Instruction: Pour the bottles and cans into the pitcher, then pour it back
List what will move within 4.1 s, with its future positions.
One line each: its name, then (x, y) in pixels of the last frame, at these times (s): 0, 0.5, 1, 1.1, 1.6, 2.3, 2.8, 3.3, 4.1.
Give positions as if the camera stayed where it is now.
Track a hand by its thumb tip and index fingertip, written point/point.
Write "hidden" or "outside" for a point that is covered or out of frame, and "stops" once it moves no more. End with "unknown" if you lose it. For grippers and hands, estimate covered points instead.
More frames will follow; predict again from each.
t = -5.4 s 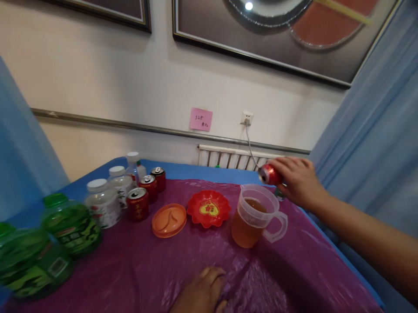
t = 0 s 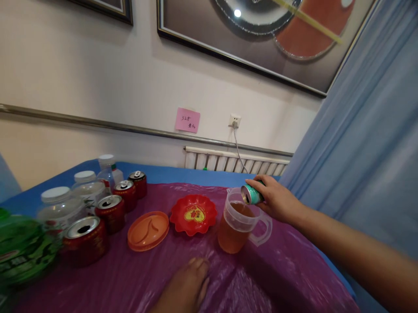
teal green drink can: (252, 194) (250, 189) (248, 191) (249, 193) (251, 192) (229, 227) outside (58, 290) (58, 290)
orange pitcher lid: (148, 230) (148, 230) (148, 230) (148, 230) (151, 231) (150, 240) outside (130, 270) (274, 198)
right hand: (258, 199)/(245, 182) (259, 189)/(240, 184) (254, 192)/(239, 192) (256, 193)/(239, 193) (262, 190)/(242, 188) (218, 242)/(230, 204) outside (144, 279)/(143, 263) (279, 198)/(268, 190)

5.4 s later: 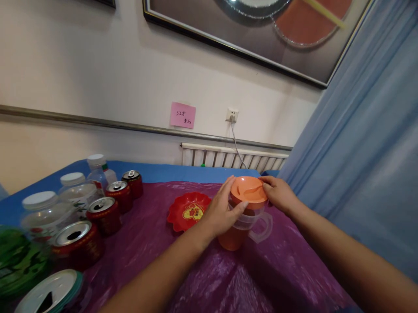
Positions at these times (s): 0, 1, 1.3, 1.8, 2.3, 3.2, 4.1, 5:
orange pitcher lid: (249, 190) (246, 196) (247, 197) (249, 199) (246, 199) (241, 198) (243, 201) (246, 199)
left hand: (246, 203)/(237, 177) (237, 205)/(230, 180) (229, 204)/(225, 179) (242, 227)/(226, 189) (245, 229)/(230, 190) (245, 229)/(232, 191) (242, 222)/(230, 188) (212, 212)/(209, 206)
right hand: (261, 184)/(254, 181) (241, 212)/(247, 182) (240, 214)/(246, 185) (240, 210)/(246, 191) (236, 208)/(248, 193) (231, 205)/(235, 188) (252, 194)/(252, 180) (276, 256)/(274, 242)

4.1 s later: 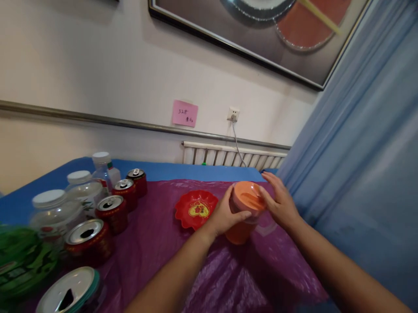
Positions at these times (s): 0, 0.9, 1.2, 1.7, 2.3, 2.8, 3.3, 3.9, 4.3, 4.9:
teal green drink can: (72, 296) (72, 296) (72, 296) (72, 296) (72, 296) (72, 296) (72, 296) outside (144, 250) (205, 199)
orange pitcher lid: (250, 196) (252, 193) (252, 193) (254, 192) (254, 179) (253, 182) stops
clear plastic pitcher: (243, 219) (243, 219) (243, 219) (246, 214) (249, 198) (248, 200) stops
left hand: (252, 215)/(237, 184) (221, 207)/(217, 202) (231, 260)/(231, 260) (229, 268)/(232, 260) (230, 270)/(233, 262) (231, 275)/(232, 263) outside/(205, 286) (87, 312)/(41, 297) unknown
right hand: (261, 188)/(259, 176) (282, 246)/(279, 234) (279, 214)/(274, 213) (273, 203)/(273, 214) (270, 186)/(272, 198) (270, 188)/(267, 197) (274, 223)/(276, 218) (253, 243)/(252, 241) (257, 248)/(255, 248) (207, 219)/(215, 194)

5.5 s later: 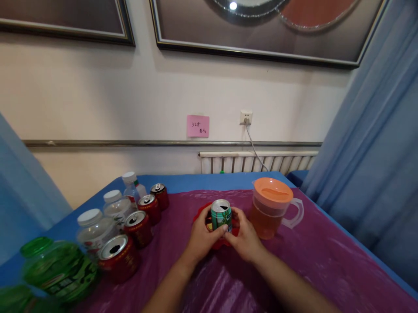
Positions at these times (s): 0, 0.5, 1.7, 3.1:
teal green drink can: (221, 217) (212, 213) (213, 216) (219, 219)
orange pitcher lid: (273, 190) (273, 190) (272, 191) (264, 204)
clear plastic pitcher: (268, 212) (268, 212) (267, 213) (272, 235)
left hand: (225, 225)/(217, 206) (218, 217)/(208, 202) (217, 221)/(210, 204) (223, 228)/(212, 208)
right hand: (223, 231)/(228, 210) (272, 270)/(271, 262) (292, 198)/(295, 212) (286, 203)/(294, 214)

